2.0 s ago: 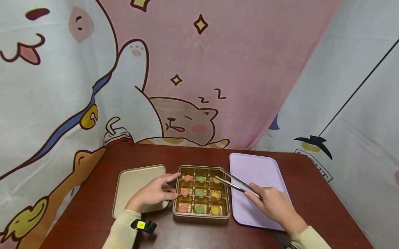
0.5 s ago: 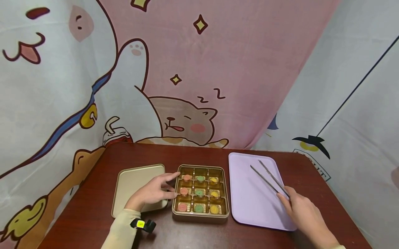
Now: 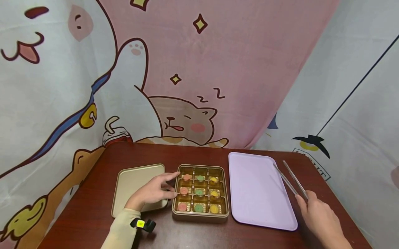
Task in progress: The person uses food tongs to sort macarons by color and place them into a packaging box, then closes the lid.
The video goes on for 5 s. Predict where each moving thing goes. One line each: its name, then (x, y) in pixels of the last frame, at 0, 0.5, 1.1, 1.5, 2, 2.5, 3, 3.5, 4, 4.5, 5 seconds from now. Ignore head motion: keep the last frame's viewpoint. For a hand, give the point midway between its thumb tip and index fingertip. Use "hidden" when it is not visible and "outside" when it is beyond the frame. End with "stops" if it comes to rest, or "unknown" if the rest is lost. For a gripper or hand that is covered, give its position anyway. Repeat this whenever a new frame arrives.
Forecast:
metal food tongs: (299, 192) (308, 198) (311, 201) (310, 202) (309, 203) (309, 203) (309, 202) (312, 206) stops
left hand: (183, 182) (183, 183) (183, 183) (183, 183) (183, 183) (183, 183) (183, 183) (174, 181) (154, 182) (131, 185) (123, 189)
right hand: (310, 198) (321, 209) (322, 213) (321, 215) (319, 216) (318, 217) (316, 205) (273, 183) (233, 173) (200, 175) (188, 178)

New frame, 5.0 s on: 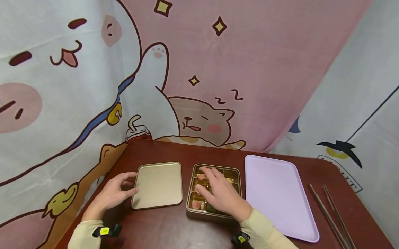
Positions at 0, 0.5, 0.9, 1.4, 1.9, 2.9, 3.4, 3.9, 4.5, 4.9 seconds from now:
square gold tin lid: (158, 185) (158, 185) (158, 185) (156, 186) (159, 180) (185, 184) (215, 186) (221, 187) (223, 171) (222, 173)
left hand: (142, 183) (144, 186) (143, 183) (139, 181) (141, 172) (168, 174) (195, 174) (200, 175) (198, 179) (204, 169)
right hand: (202, 177) (201, 177) (201, 176) (201, 177) (199, 177) (214, 181) (243, 184) (249, 184) (252, 183) (249, 173)

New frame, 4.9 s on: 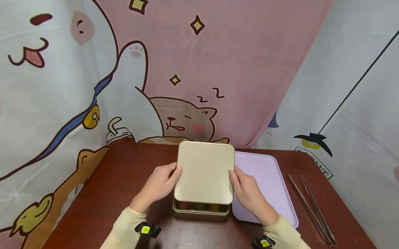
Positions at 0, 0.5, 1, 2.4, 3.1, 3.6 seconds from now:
square gold tin lid: (205, 172) (202, 179) (202, 184) stops
left hand: (188, 168) (186, 167) (185, 170) (186, 171) (197, 172) (196, 171)
right hand: (233, 170) (229, 170) (227, 175) (228, 173) (215, 173) (215, 174)

